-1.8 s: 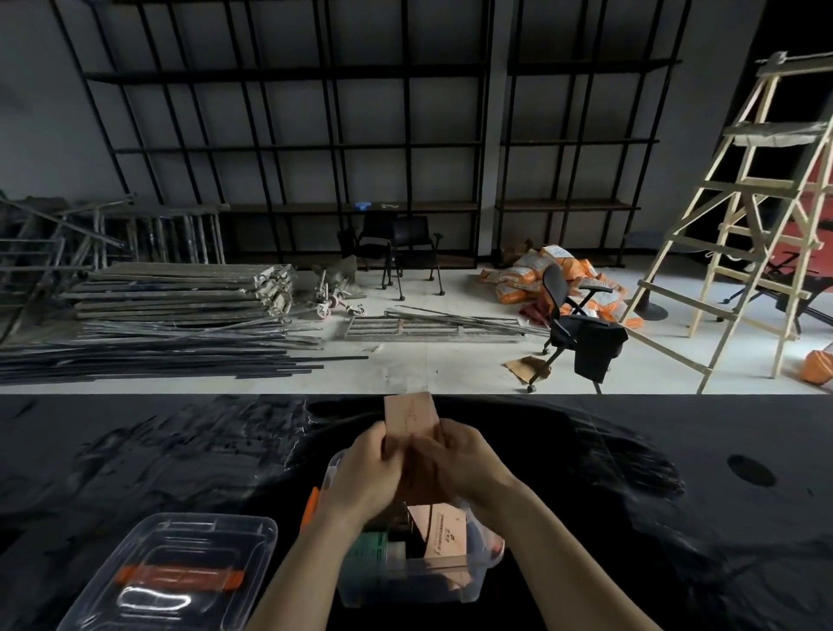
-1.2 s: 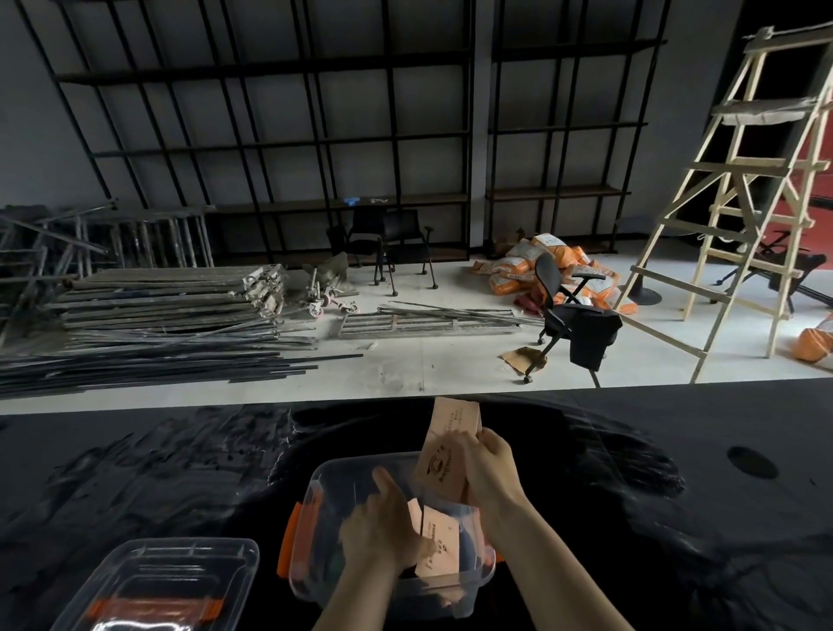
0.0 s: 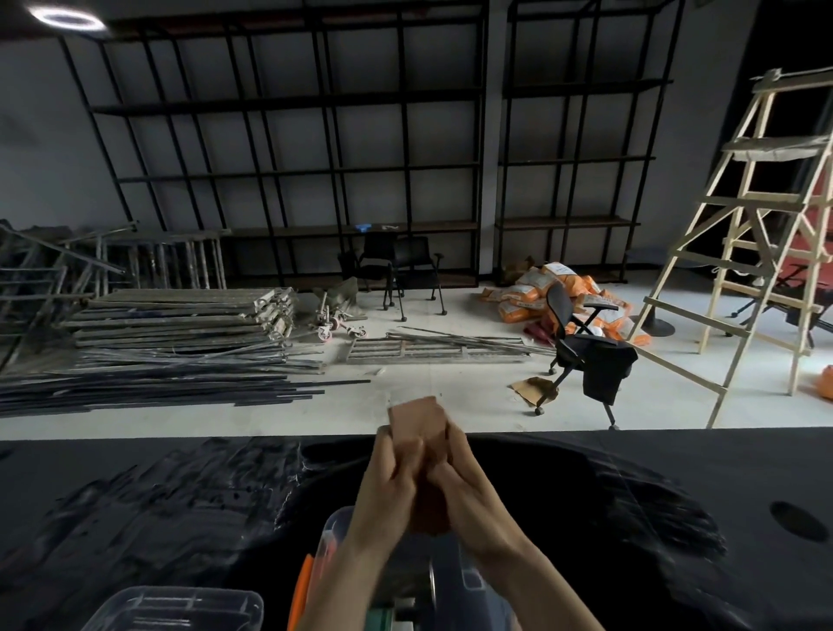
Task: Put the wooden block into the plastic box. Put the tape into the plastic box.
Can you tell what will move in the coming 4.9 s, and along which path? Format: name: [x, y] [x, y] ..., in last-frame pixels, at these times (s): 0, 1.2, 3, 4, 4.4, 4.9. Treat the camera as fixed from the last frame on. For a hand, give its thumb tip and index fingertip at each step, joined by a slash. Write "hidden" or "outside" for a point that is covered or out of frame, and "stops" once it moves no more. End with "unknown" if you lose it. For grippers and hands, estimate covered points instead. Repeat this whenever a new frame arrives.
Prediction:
tan wooden block (stack of thin pieces): [420, 455] [425, 467] [350, 520] [462, 590] [468, 592] [465, 606]
left hand: [418, 439]/[421, 434] [371, 430]/[396, 431] [353, 501]/[345, 500] [465, 554]/[452, 532] [457, 592]/[449, 586] [457, 593]/[461, 571]
right hand: [430, 473]/[421, 426] [466, 414]/[438, 446] [383, 566]/[380, 586] [486, 516]/[479, 468] stops

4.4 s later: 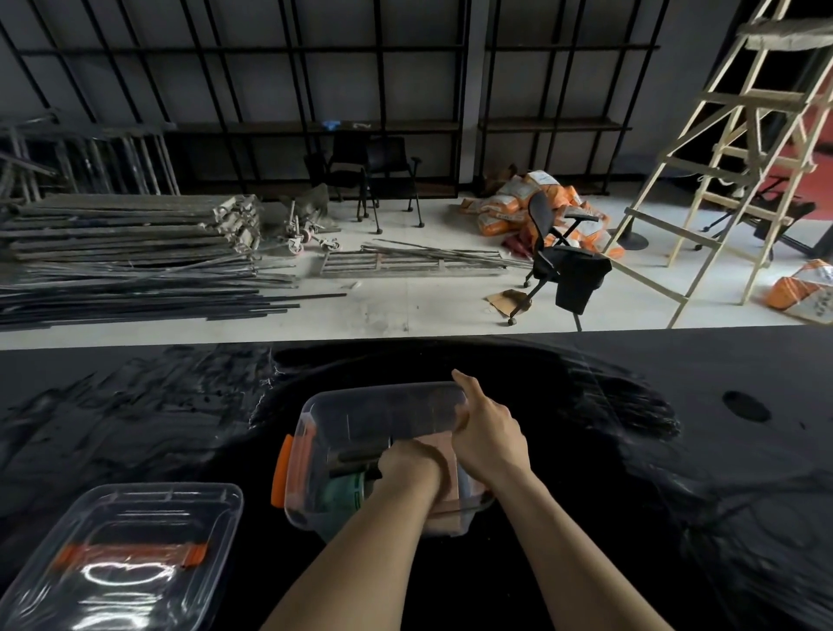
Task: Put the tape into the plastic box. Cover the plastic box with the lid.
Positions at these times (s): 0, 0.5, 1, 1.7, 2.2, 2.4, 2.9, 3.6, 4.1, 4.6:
clear plastic box with orange latches: [387, 462] [383, 460] [390, 466] [387, 464] [399, 479] [397, 480] [328, 469] [391, 473] stops
clear lid with orange handle: [130, 556] [130, 556] [130, 556] [130, 556] [130, 556] [130, 556] [130, 556] [130, 556] [86, 579] [192, 378]
tan wooden block (stack of thin pieces): [442, 475] [439, 486] [432, 482] [429, 506] [432, 476] stops
green bottle with pale cap: [344, 496] [344, 496] [344, 496] [344, 496] [330, 525] [339, 511] [267, 516] [323, 500] [355, 491] [355, 491]
dark tape roll with shiny rim: [351, 461] [351, 461] [349, 453] [346, 443] stops
left hand: [432, 475]/[425, 470] [432, 476]/[436, 457] [391, 462]/[387, 462] [346, 432]/[350, 394] [319, 434]/[320, 415] [314, 431]/[317, 412] [249, 427]/[249, 408] [132, 468]/[118, 452] outside/[2, 594] [86, 393]/[99, 386]
right hand: [464, 411]/[455, 365] [461, 413]/[458, 361] [452, 416]/[430, 373] [404, 466]/[409, 475] [359, 475]/[379, 496] [355, 476]/[373, 486] [288, 433]/[300, 466] [183, 446]/[180, 451] [150, 543]/[193, 516] [315, 354]/[315, 332]

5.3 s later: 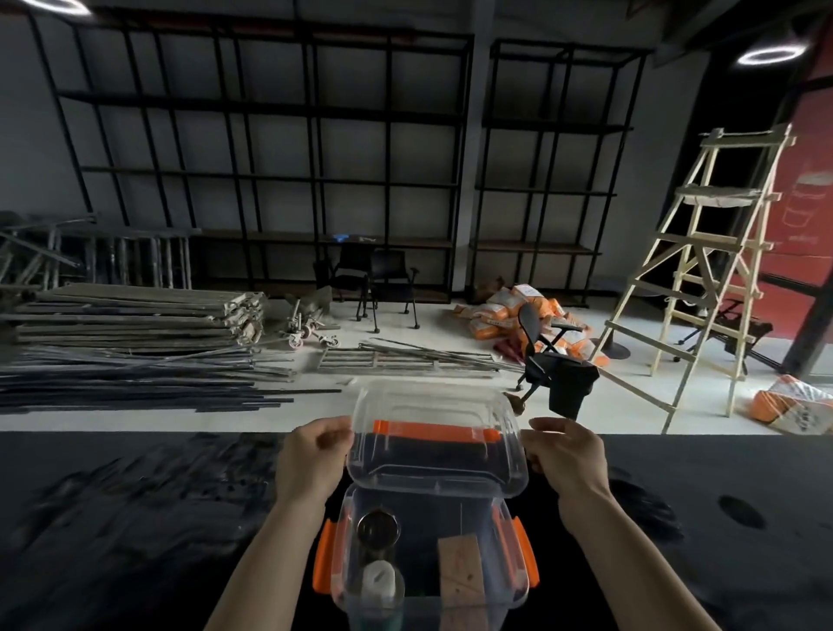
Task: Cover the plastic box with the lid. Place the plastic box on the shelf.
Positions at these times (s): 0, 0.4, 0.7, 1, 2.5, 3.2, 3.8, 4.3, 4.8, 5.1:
clear plastic box with orange latches: [426, 559] [426, 559] [426, 559] [426, 559] [427, 536] [430, 533] [429, 536] [523, 532] outside outside
clear lid with orange handle: [436, 437] [439, 402] [429, 445] [426, 468] [428, 495] [431, 494] [430, 496] [527, 494] outside outside
left hand: [351, 435]/[351, 425] [327, 400]/[347, 403] [346, 424]/[335, 421] [348, 460]/[331, 435] [363, 473]/[330, 478] [363, 470]/[342, 474] [364, 464]/[361, 461] [462, 458]/[459, 443] [693, 534]/[702, 523] outside
right hand: [517, 441]/[527, 430] [544, 386]/[526, 400] [510, 411]/[508, 419] [503, 448]/[505, 441] [491, 466]/[519, 463] [491, 466]/[504, 457] [495, 460]/[491, 459] [603, 467]/[591, 462] outside unknown

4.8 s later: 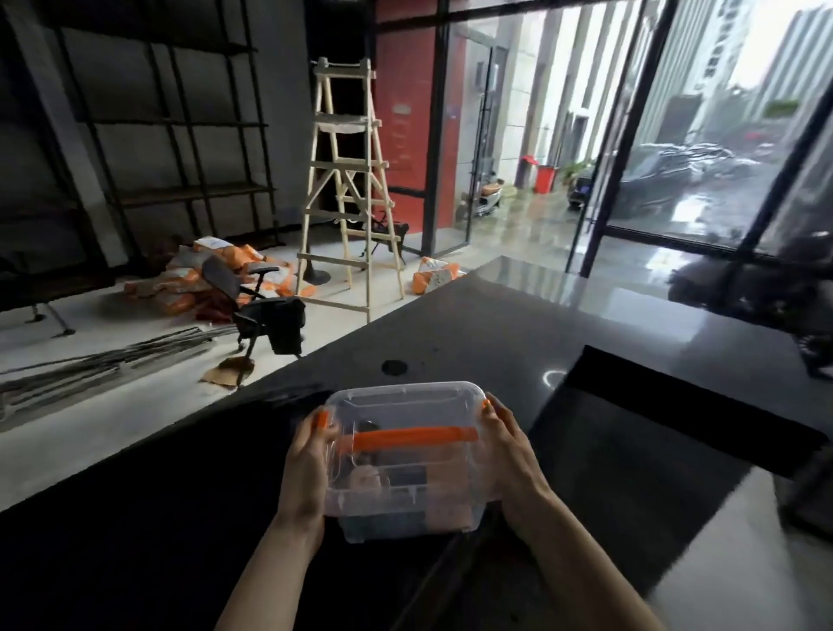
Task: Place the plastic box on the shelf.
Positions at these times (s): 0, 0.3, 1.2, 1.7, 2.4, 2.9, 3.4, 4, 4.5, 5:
clear plastic box with orange latches: [409, 479] [549, 566] outside outside outside outside outside outside outside outside
clear lid with orange handle: [407, 442] [555, 522] outside outside outside outside outside outside outside outside
left hand: [330, 417]/[339, 403] [472, 475]/[486, 459] outside outside outside outside outside outside [815, 281]/[808, 282] [828, 270]/[815, 274]
right hand: [482, 398]/[474, 392] [673, 515]/[648, 491] outside outside outside outside outside outside outside outside

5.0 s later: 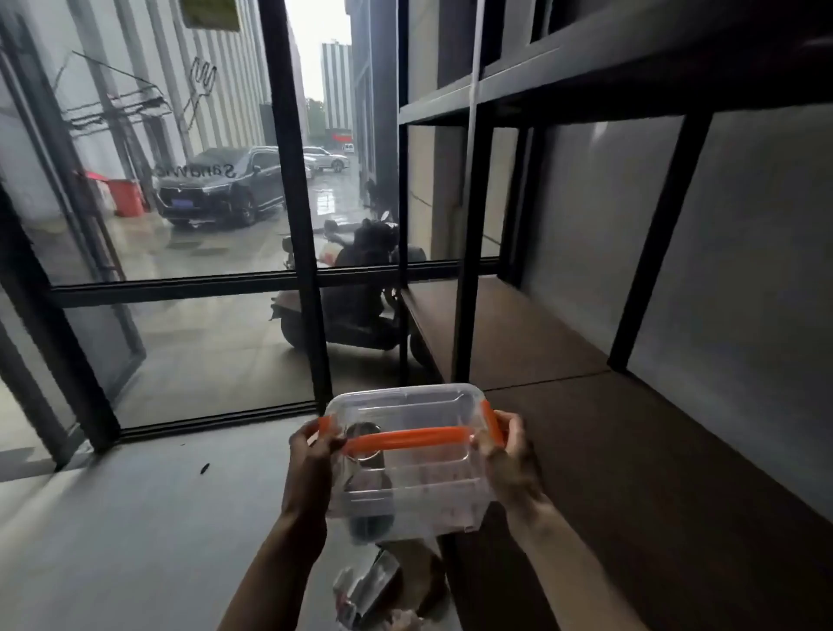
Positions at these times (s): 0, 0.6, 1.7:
clear plastic box with orange latches: [407, 476] [570, 452] [640, 560]
clear lid with orange handle: [406, 440] [577, 436] [652, 552]
left hand: [344, 421]/[330, 420] [539, 373]/[542, 394] [637, 488]/[633, 507]
right hand: [477, 422]/[486, 415] [632, 467]/[689, 476] [709, 616]/outside

